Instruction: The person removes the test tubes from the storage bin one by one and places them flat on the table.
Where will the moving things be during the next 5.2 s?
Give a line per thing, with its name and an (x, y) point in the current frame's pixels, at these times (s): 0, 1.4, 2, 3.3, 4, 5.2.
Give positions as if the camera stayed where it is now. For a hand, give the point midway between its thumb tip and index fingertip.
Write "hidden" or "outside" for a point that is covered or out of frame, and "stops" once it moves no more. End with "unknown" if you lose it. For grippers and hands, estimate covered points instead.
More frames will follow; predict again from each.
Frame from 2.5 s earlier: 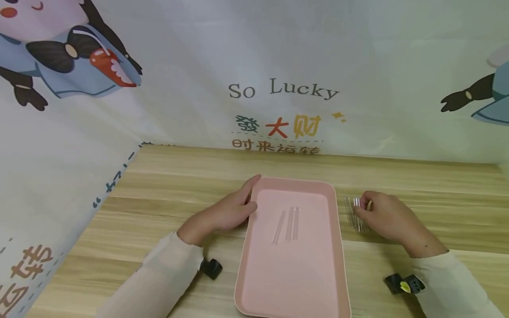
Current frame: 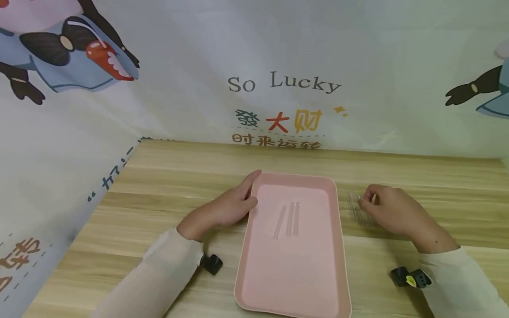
right hand: (347, 201) (328, 198) (311, 208) (291, 206) (289, 216) (295, 222)

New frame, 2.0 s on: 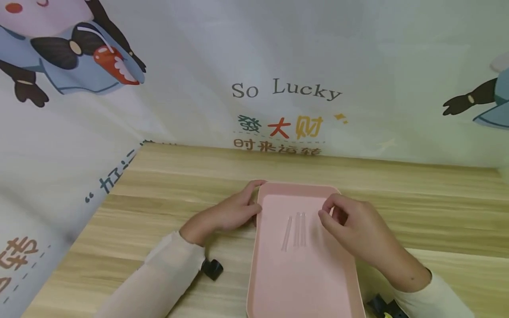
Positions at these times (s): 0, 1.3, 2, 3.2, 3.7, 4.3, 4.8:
right hand: (312, 212) (292, 210) (290, 220) (296, 226) (295, 229) stops

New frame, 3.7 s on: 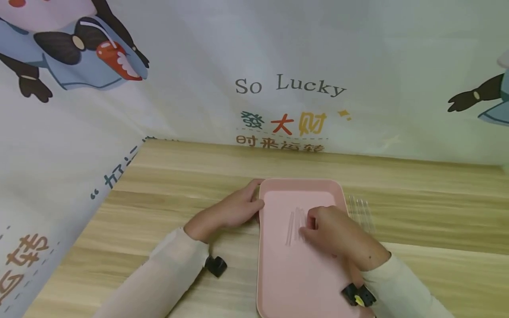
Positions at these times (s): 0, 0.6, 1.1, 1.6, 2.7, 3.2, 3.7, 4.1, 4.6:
clear test tube: (304, 223) (303, 223) (302, 225) (301, 221) (312, 206) (320, 198) (326, 194) (336, 196) (361, 200)
right hand: (298, 225) (297, 227) (299, 226) (298, 223) (306, 212) (312, 209) (317, 204) (328, 205) (349, 207)

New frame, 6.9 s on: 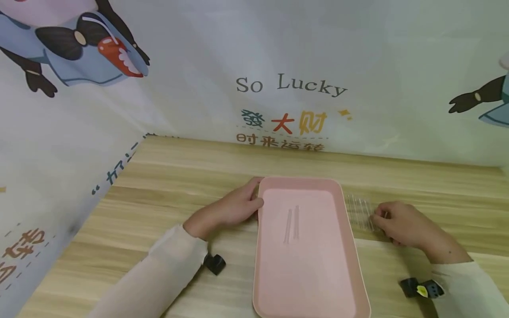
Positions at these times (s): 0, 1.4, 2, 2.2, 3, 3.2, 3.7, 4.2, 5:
right hand: (357, 217) (356, 212) (353, 207) (352, 205) (338, 205) (330, 208) (311, 207) (295, 209) (288, 221)

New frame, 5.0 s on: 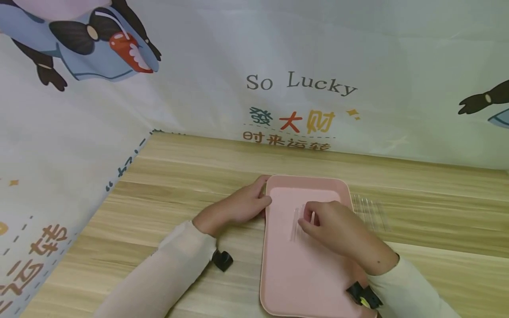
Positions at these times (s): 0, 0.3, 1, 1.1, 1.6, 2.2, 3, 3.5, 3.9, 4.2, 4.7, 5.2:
clear test tube: (302, 220) (302, 220) (302, 220) (302, 220) (301, 220) (302, 223) (298, 225) (296, 224) (298, 223) (299, 219) (305, 211) (311, 205)
right hand: (295, 219) (294, 223) (295, 226) (296, 226) (297, 227) (298, 229) (299, 233) (300, 233) (301, 231) (302, 229) (307, 223) (311, 218)

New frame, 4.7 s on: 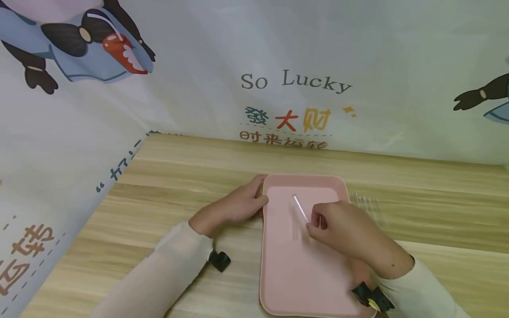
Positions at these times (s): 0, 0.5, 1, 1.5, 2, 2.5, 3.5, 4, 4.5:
clear test tube: (302, 210) (308, 203) (321, 195) (331, 190) (340, 185) (347, 186) (351, 197) (352, 201) (352, 205)
right hand: (304, 222) (308, 217) (319, 210) (327, 205) (334, 201) (339, 200) (339, 203) (341, 206) (343, 205)

